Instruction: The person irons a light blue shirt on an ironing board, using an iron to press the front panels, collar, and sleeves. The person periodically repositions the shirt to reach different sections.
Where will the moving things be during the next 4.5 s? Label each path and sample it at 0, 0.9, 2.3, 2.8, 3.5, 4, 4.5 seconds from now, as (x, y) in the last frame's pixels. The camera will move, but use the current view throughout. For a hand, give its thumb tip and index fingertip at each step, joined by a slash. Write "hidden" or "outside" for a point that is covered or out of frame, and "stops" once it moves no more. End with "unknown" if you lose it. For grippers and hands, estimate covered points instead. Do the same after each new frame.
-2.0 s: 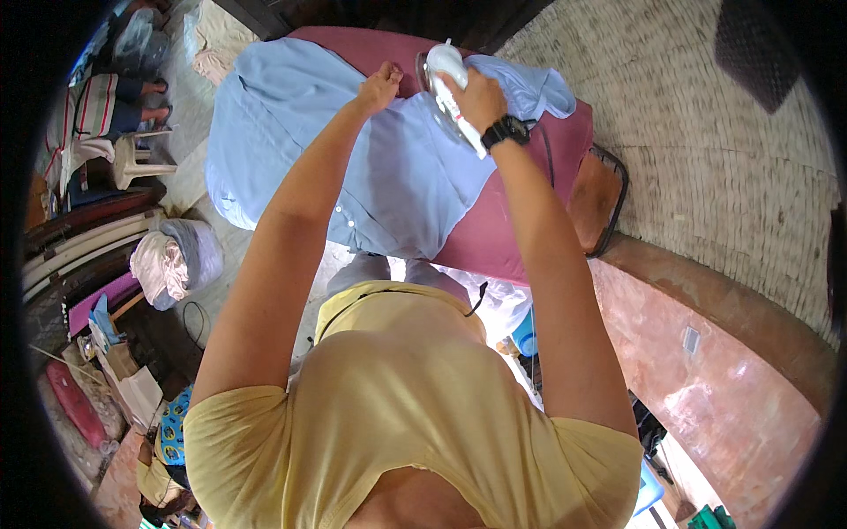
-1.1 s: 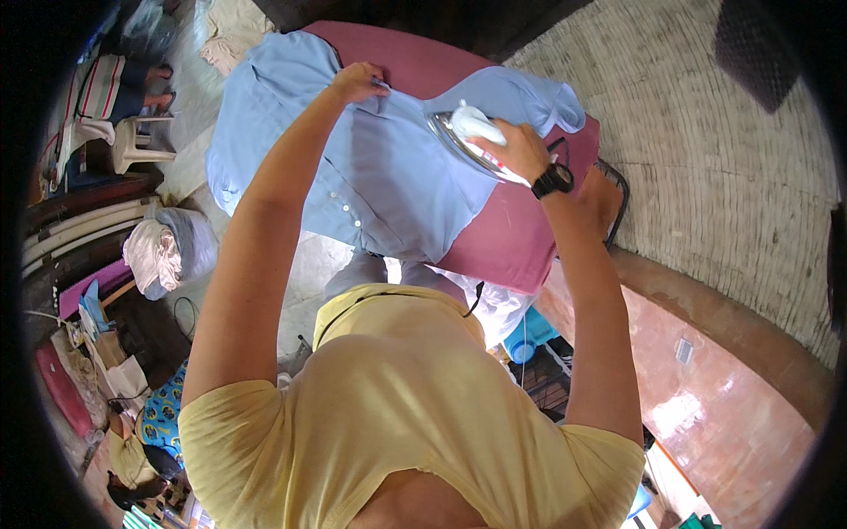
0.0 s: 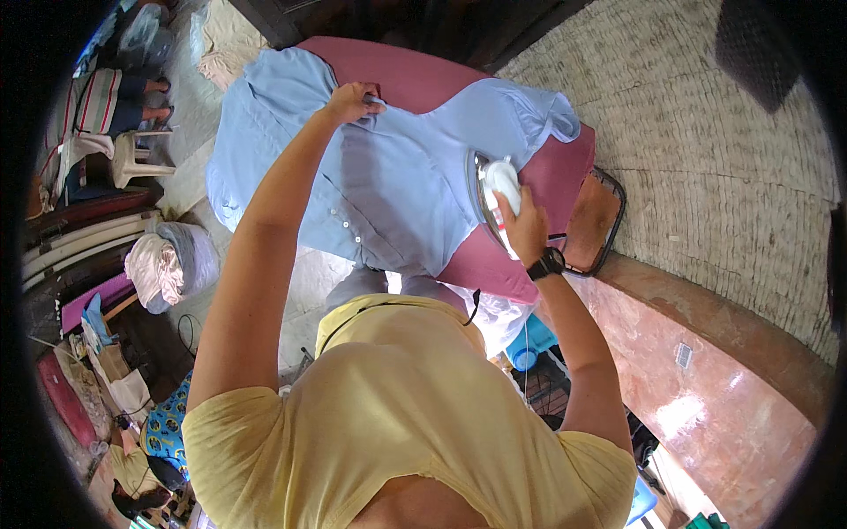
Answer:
white clothes iron: (496, 198) (485, 167) (591, 240) (591, 240) (591, 240) (591, 240) hidden
light blue buttoned shirt: (386, 175) (384, 177) (288, 193) (372, 145) (509, 474) (522, 522) outside
left hand: (383, 110)/(374, 98) (377, 109)/(370, 95) (258, 70)/(258, 46) unknown
right hand: (496, 196)/(516, 189) (487, 155)/(500, 151) (279, 282)/(276, 276) (371, 224)/(345, 201) outside outside outside

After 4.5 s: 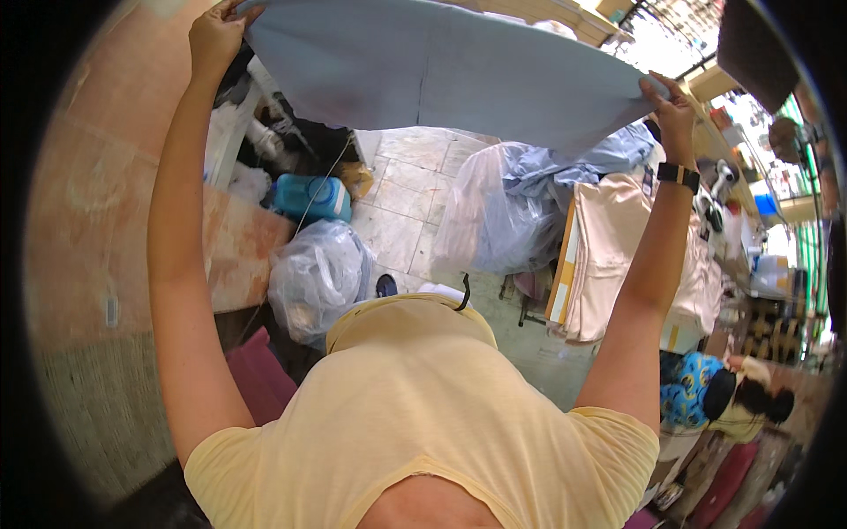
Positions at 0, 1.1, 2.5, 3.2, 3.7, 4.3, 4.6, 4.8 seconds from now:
light blue buttoned shirt: (430, 69) (560, 19) (663, 117) (622, 100) (618, 100) (614, 158) stops
left hand: (251, 7)/outside outside (671, 37)/(680, 39) (604, 100)/(615, 94) (555, 108)/(552, 102) (495, 198)/(495, 199) (477, 336)/(482, 335) (458, 406)/(462, 410)
right hand: (643, 83)/(646, 72) (661, 160)/(676, 157) (684, 124)/(689, 130) (491, 116)/(498, 123) (464, 170)/(465, 181) (386, 299)/(383, 307) (338, 372)/(334, 383) (314, 425)/(306, 429)

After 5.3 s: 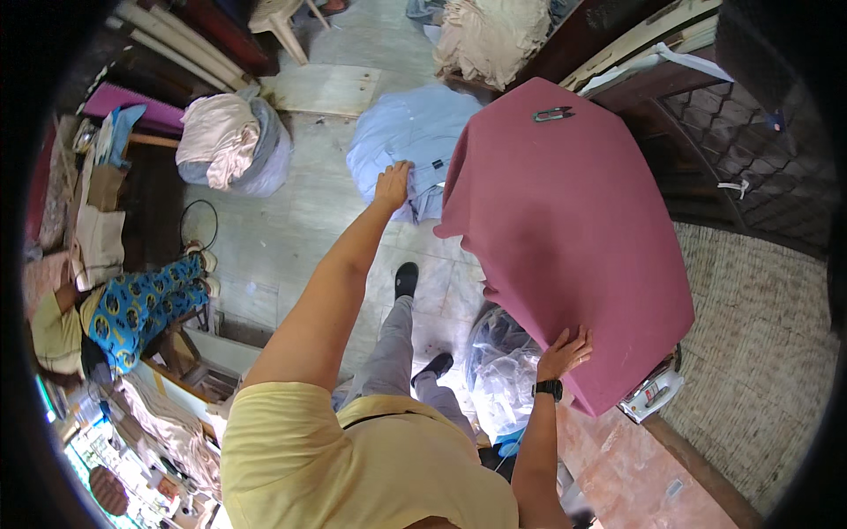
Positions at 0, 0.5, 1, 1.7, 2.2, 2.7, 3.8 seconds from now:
light blue buttoned shirt: (408, 139) (404, 140) (352, 149) (617, 295) (593, 268) stops
left hand: (405, 183)/(408, 167) (359, 113)/(361, 113) unknown
right hand: (568, 330)/(584, 326) (564, 316)/(584, 316) (360, 274)/(440, 198) (716, 338)/(703, 330) (612, 356)/(626, 354) (632, 366)/(634, 366) (652, 338)/(652, 341)

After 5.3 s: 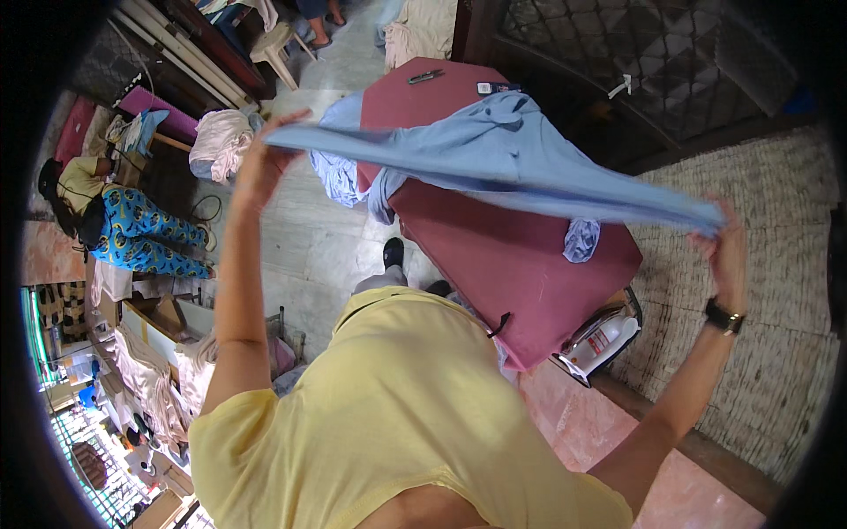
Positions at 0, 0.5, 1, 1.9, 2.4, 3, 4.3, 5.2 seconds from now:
light blue buttoned shirt: (490, 159) (443, 68) (348, 11) (495, 205) (503, 213) (488, 199) (505, 204) (508, 213)

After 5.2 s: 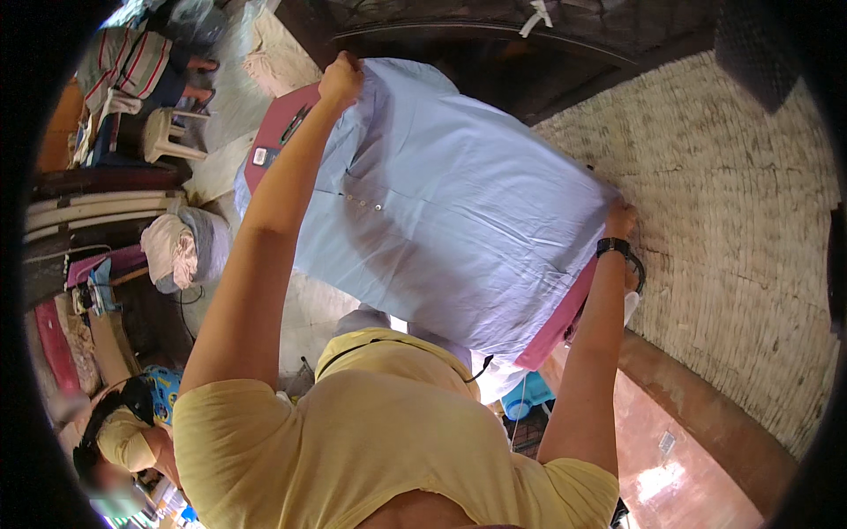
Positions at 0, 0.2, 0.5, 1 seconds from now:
light blue buttoned shirt: (450, 212) (432, 211) stops
left hand: (366, 62)/(356, 67) (356, 99)/(334, 98) (334, 86)/(317, 78) (303, 97)/(287, 91)
right hand: (611, 197)/(616, 205) (604, 188)/(611, 191) (609, 179)/(620, 177) (613, 183)/(628, 193)

